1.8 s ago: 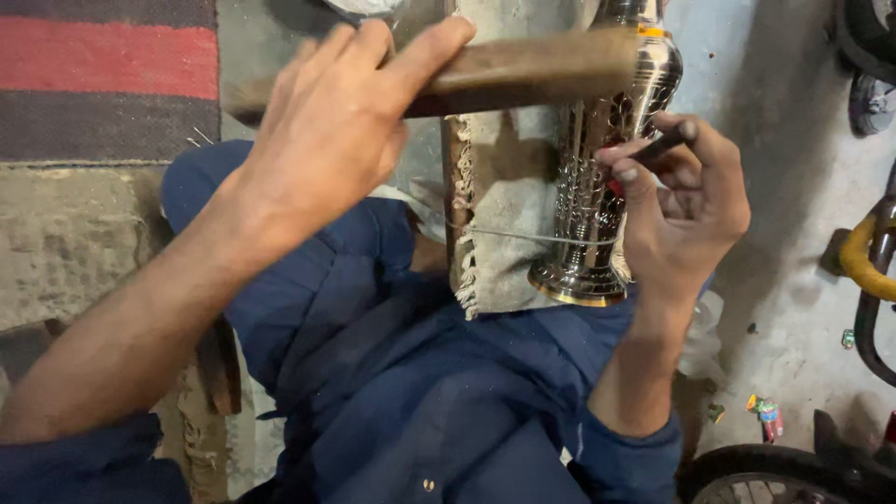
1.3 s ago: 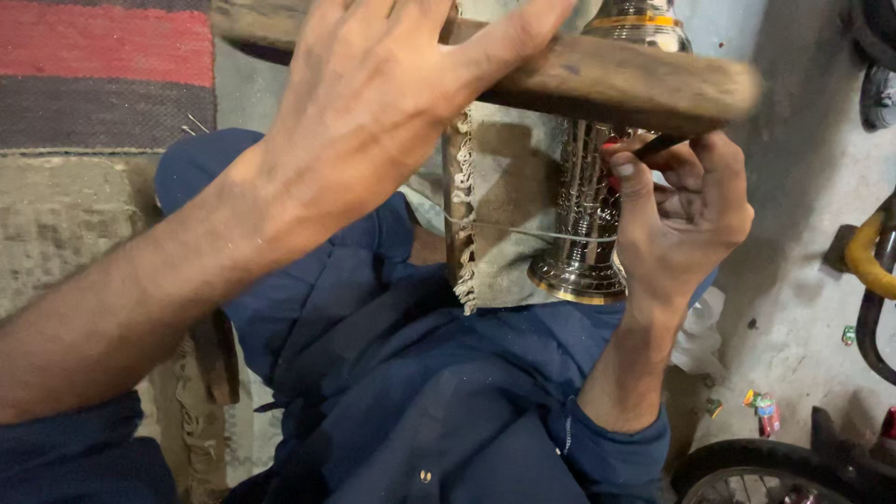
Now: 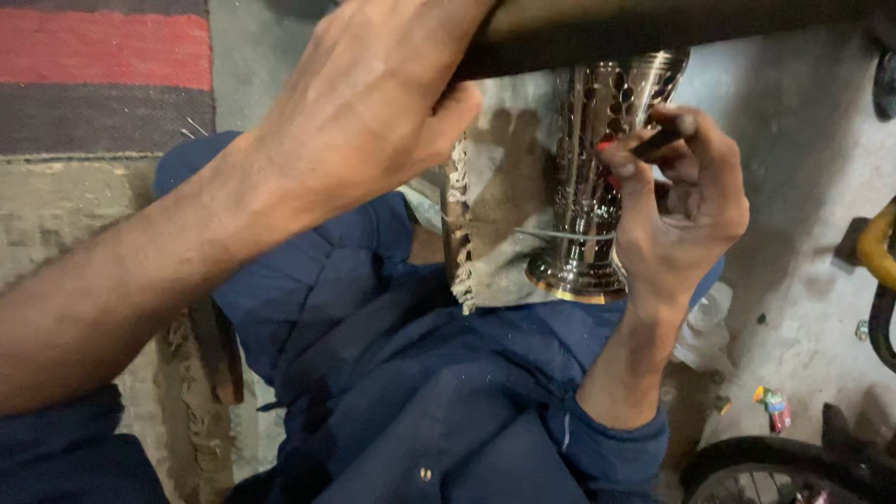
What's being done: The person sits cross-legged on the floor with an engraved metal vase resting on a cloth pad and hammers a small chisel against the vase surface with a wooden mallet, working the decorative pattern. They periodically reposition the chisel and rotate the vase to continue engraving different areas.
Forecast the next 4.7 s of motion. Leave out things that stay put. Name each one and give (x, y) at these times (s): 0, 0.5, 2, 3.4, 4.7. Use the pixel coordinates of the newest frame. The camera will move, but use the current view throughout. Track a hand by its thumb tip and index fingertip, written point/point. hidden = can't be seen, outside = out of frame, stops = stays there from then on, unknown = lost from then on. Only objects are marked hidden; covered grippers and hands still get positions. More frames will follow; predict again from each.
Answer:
wooden mallet stick: (602, 25) (477, 54) (395, 209) (590, 44) (493, 60)
left hand: (466, 70)/outside (437, 50)/(500, 4) (401, 251)/(395, 169) (479, 89)/outside (440, 69)/(560, 2)
right hand: (633, 145)/(671, 119) (635, 157)/(674, 117) (627, 156)/(664, 102) (618, 161)/(653, 114) (619, 170)/(675, 107)

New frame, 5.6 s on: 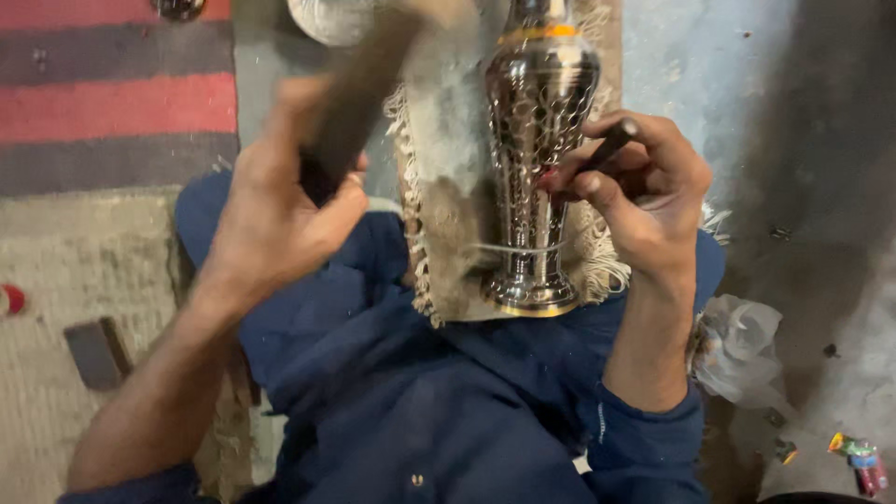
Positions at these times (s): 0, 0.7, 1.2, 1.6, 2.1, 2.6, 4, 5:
wooden mallet stick: (353, 105) (406, 111) (432, 111) (427, 100) (399, 128) (408, 116) (307, 129) (461, 95)
small metal chisel: (596, 157) (553, 164) (550, 164) (550, 164) (551, 167) (552, 174) (563, 165) (554, 162)
left hand: (367, 184)/(350, 85) (363, 193)/(370, 80) (356, 168)/(408, 63) (355, 156)/(406, 55) (342, 145)/(400, 52) (337, 138)/(398, 52) (407, 197)/(376, 132) (383, 177)/(442, 76)
right hand: (569, 173)/(584, 131) (545, 182)/(554, 133) (546, 181)/(555, 133) (549, 186)/(557, 131) (543, 183)/(549, 122) (547, 188)/(547, 136) (554, 187)/(559, 133) (547, 182)/(560, 126)

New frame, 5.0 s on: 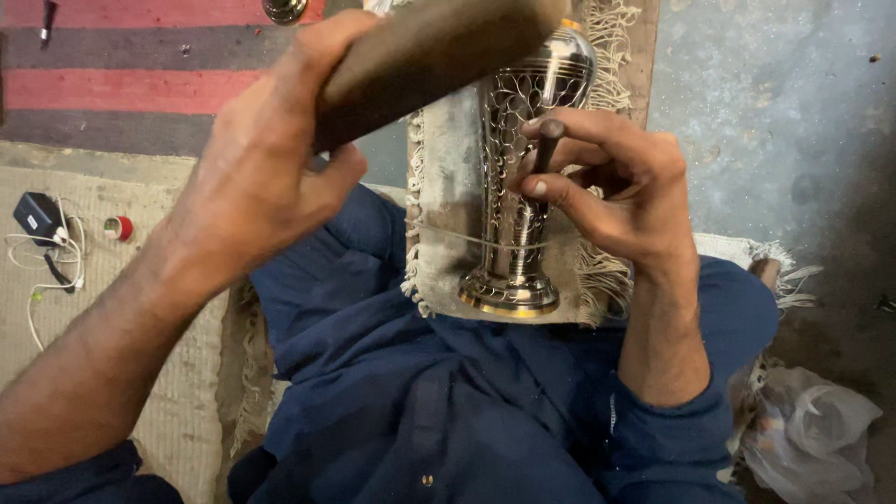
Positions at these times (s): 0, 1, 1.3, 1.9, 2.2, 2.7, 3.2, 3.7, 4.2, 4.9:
wooden mallet stick: (406, 67) (376, 63) (393, 104) (402, 83) (385, 121) (341, 124) (351, 215) (351, 215) (364, 220) (305, 74)
small metal chisel: (540, 160) (539, 167) (541, 167) (547, 161) (541, 176) (723, 76) (737, 128) (660, 209) (554, 167) (543, 157)
engraved metal vase: (526, 143) (526, 143) (526, 143) (526, 143) (526, 143) (526, 143) (529, 131) (549, 129) (545, 146) (545, 146)
left hand: (351, 146)/(383, 46) (332, 125)/(384, 36) (352, 137)/(381, 26) (340, 136)/(383, 22) (352, 137)/(379, 65) (316, 191)/(318, 115) (504, 319)/(527, 306) (535, 325)/(545, 326) (357, 250)/(376, 204) (307, 105)/(297, 6)
right hand: (535, 181)/(547, 122) (536, 186)/(540, 131) (535, 187)/(537, 134) (541, 186)/(549, 123) (543, 191)/(546, 125) (698, 89)/(731, 60) (708, 134)/(776, 87) (637, 216)/(680, 186) (548, 173)/(567, 127) (533, 164)/(559, 119)

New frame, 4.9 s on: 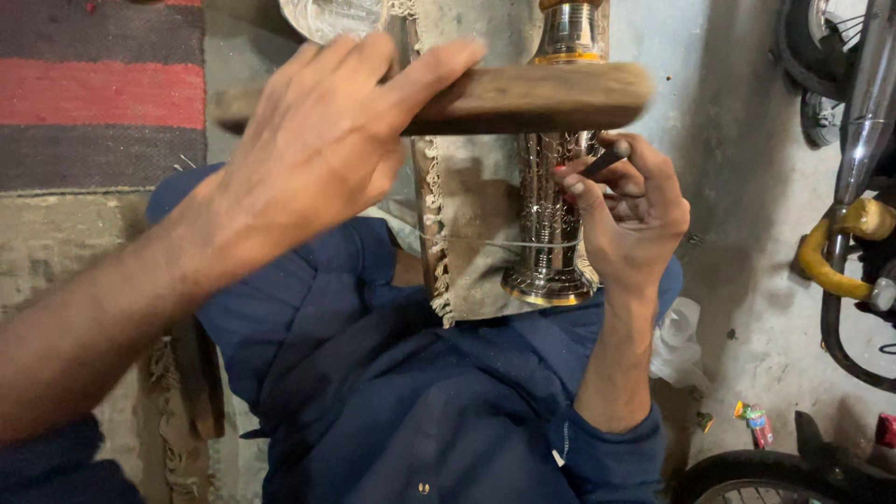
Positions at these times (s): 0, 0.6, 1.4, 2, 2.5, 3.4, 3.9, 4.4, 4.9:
wooden mallet stick: (441, 102) (420, 99) (526, 71) (528, 69) (449, 77) (375, 221) (368, 238) (379, 222) (450, 154)
small metal chisel: (592, 168) (590, 168) (586, 169) (588, 170) (596, 167) (659, 166) (598, 154) (572, 161) (562, 156)
left hand: (392, 128)/(469, 38) (406, 103)/(477, 36) (406, 94)/(488, 52) (423, 107)/(470, 34) (409, 93)/(483, 29) (381, 249)/(396, 176) (520, 298)/(582, 273) (381, 265)/(374, 214) (427, 219)/(423, 137)
right hand: (577, 173)/(612, 138) (574, 176)/(605, 142) (575, 178)/(598, 145) (580, 180)/(599, 139) (586, 172)/(611, 136) (640, 177)/(666, 143) (591, 172)/(595, 123) (570, 175)/(570, 134) (563, 174)/(564, 129)

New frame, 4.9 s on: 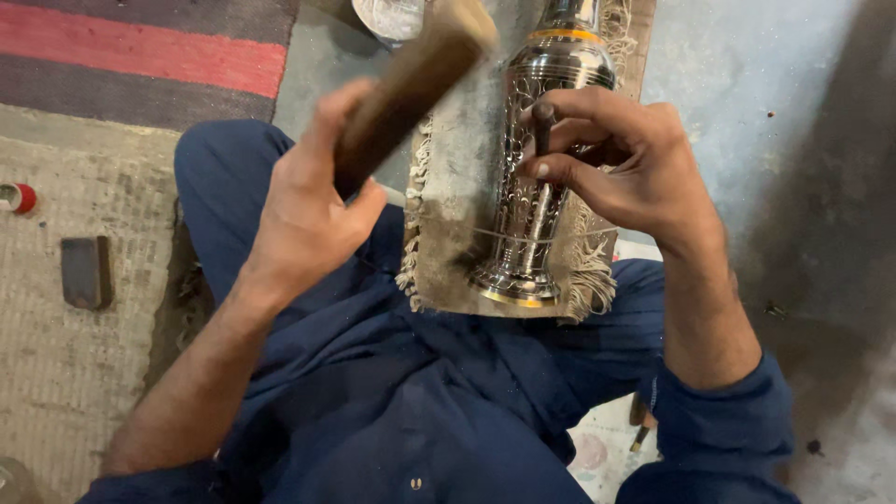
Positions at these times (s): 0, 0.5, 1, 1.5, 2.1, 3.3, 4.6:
wooden mallet stick: (395, 109) (404, 133) (391, 96) (389, 119) (397, 112) (370, 118) (347, 79)
small metal chisel: (542, 143) (541, 148) (543, 149) (540, 151) (539, 152) (546, 124) (518, 123)
left hand: (378, 180)/(363, 85) (359, 169)/(386, 74) (348, 151)/(376, 55) (367, 145)/(371, 49) (347, 128)/(390, 52) (352, 165)/(343, 79) (362, 160)/(330, 67)
right hand: (544, 165)/(543, 111) (540, 168)/(542, 106) (544, 170)/(538, 118) (547, 175)/(532, 119) (544, 175)/(527, 124) (536, 147)/(533, 84) (522, 154)/(527, 90)

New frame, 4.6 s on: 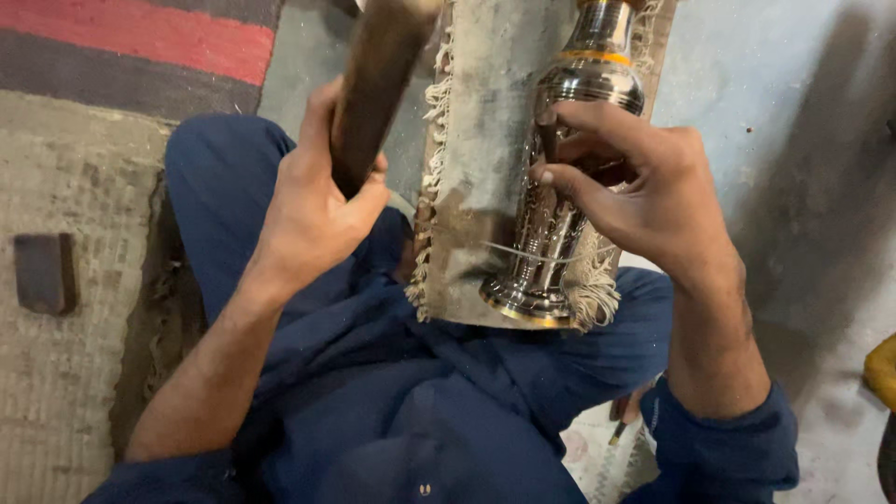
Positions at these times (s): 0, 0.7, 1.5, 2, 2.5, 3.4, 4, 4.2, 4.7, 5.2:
wooden mallet stick: (375, 91) (421, 111) (420, 129) (381, 98) (361, 80) (460, 66) (510, 50) (501, 25) (457, 53) (501, 28)
small metal chisel: (547, 146) (547, 145) (548, 152) (545, 150) (615, 145) (599, 144) stops
left hand: (382, 173)/(358, 77) (384, 165)/(376, 63) (382, 166)/(389, 75) (374, 157)/(378, 65) (385, 163)/(377, 59) (398, 137)/(432, 38) (411, 94)/outside (410, 78)/outside (411, 55)/outside (416, 70)/outside
right hand: (549, 176)/(560, 113) (552, 167)/(556, 109) (551, 174)/(552, 115) (549, 179)/(546, 118) (598, 154)/(614, 117) (587, 160)/(615, 115) (590, 158)/(622, 105) (588, 160)/(621, 107) (586, 161)/(611, 101) (588, 163)/(606, 107)

